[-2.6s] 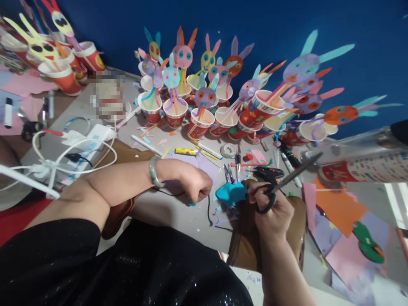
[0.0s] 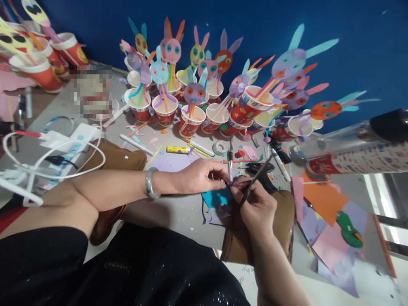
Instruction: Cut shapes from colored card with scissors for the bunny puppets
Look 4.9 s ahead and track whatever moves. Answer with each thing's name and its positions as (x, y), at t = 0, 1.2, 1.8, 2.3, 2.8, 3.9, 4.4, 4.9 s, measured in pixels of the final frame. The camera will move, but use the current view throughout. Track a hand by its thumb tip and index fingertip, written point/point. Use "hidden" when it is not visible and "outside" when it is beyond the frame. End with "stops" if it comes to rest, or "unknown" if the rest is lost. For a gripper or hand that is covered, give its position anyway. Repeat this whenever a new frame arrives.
black-handled scissors: (253, 182) (235, 183) (227, 188) (268, 184) stops
turquoise card sheet: (217, 198) (217, 198) (217, 198) (234, 174) (235, 174) (238, 173) (240, 173) (246, 177)
left hand: (224, 186)/(225, 184) (228, 173)/(222, 172) (223, 155)/(217, 166) (191, 186)/(191, 193) (168, 197)/(167, 200) (207, 209)/(216, 203) (224, 214)/(220, 214) (227, 219)/(226, 214)
right hand: (232, 186)/(236, 190) (228, 191)/(235, 186) (230, 195)/(234, 193) (242, 181)/(258, 186) (243, 180)/(256, 183) (245, 178)/(257, 184) (246, 177)/(258, 184) (247, 177)/(261, 184)

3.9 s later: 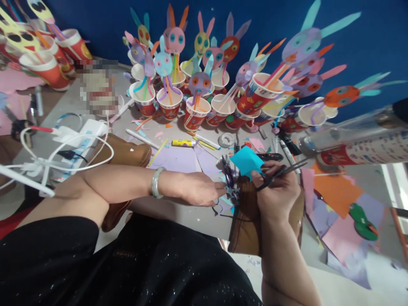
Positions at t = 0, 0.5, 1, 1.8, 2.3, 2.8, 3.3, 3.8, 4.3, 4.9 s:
turquoise card sheet: (247, 162) (249, 161) (255, 165) (252, 166) (253, 168) (244, 168) stops
small turquoise card cutout: hidden hidden hidden hidden hidden (155, 195) (168, 190) (180, 184) (193, 179) hidden
left hand: (214, 201)/(223, 195) (231, 206)/(228, 206) (235, 211)/(233, 206) (231, 199)/(226, 199) (227, 199)/(224, 200) (157, 188)/(159, 196) (144, 182)/(144, 191) (145, 184)/(144, 191) (153, 178)/(152, 185) (196, 177)/(194, 177)

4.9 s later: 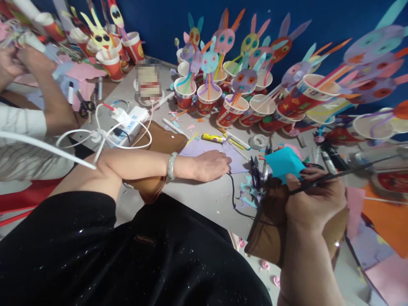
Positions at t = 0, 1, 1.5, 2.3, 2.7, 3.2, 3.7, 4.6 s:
black-handled scissors: (325, 179) (329, 177) (331, 178) (330, 178) (330, 179) (321, 179) (300, 179) (316, 178)
turquoise card sheet: (284, 163) (282, 164) (283, 164) (283, 164) (282, 164) (282, 164) (265, 165) (259, 141)
small turquoise card cutout: hidden (178, 155) (182, 127) hidden hidden hidden hidden hidden
brown fabric pouch: (155, 157) (152, 157) (153, 157) (158, 149) stops
left hand: (222, 172)/(219, 173) (175, 154)/(176, 155) (181, 128)/(179, 125) (181, 160)/(181, 164) (184, 162)/(179, 167) (266, 131)/(260, 136) (263, 166)/(257, 160) (252, 140)/(248, 140)
right hand: (286, 174)/(306, 179) (285, 174)/(304, 178) (285, 175)/(303, 180) (285, 175)/(304, 180) (284, 175)/(304, 179) (285, 174)/(302, 178) (271, 173)/(287, 181) (275, 180)/(283, 184)

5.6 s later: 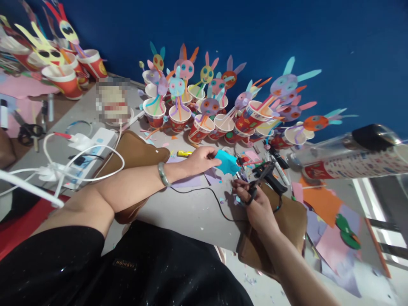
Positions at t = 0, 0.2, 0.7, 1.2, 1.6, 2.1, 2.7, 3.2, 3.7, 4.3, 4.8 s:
black-handled scissors: (256, 184) (275, 174) (260, 166) (255, 165) (261, 167) (258, 172) (251, 173) (246, 175) (231, 175) stops
turquoise card sheet: (227, 162) (226, 153) (222, 148) (223, 150) (225, 154) (227, 167) (229, 165) (230, 143) (230, 145) (234, 150) (235, 153)
left hand: (221, 161)/(216, 162) (220, 153)/(215, 154) (216, 147)/(213, 147) (216, 148)/(214, 148) (219, 154)/(217, 154) (224, 165)/(217, 165) (230, 180)/(227, 178) (229, 156)/(223, 159) (232, 157)/(226, 157) (228, 162)/(223, 164) (229, 166)/(224, 167)
right hand: (237, 187)/(238, 184) (249, 175)/(250, 174) (241, 164)/(243, 166) (234, 167)/(237, 165) (240, 167)/(244, 170) (234, 173)/(236, 175) (229, 175)/(233, 179) (229, 181)/(230, 183) (222, 191)/(225, 190) (226, 192)/(226, 192) (228, 192)/(228, 193)

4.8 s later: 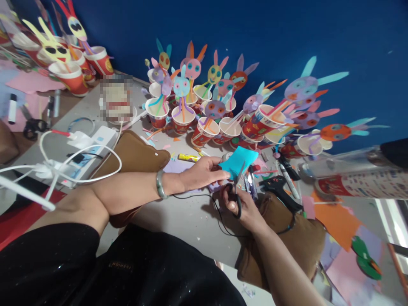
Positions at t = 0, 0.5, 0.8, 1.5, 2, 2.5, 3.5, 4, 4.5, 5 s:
left hand: (231, 175)/(226, 176) (232, 175)/(226, 176) (232, 174)/(226, 176) (231, 173)/(225, 174) (232, 171)/(225, 173) (231, 170)/(224, 171) (231, 168)/(222, 167) (237, 174)/(225, 169) (237, 177)/(226, 173) (236, 176)/(226, 173)

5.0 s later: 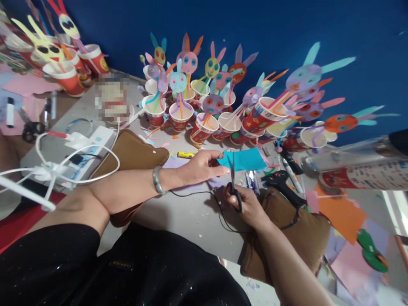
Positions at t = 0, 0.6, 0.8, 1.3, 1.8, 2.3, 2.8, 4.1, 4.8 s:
turquoise card sheet: (243, 160) (244, 163) (245, 165) (244, 167) (246, 169) (244, 171) (243, 172) (241, 174) (238, 174)

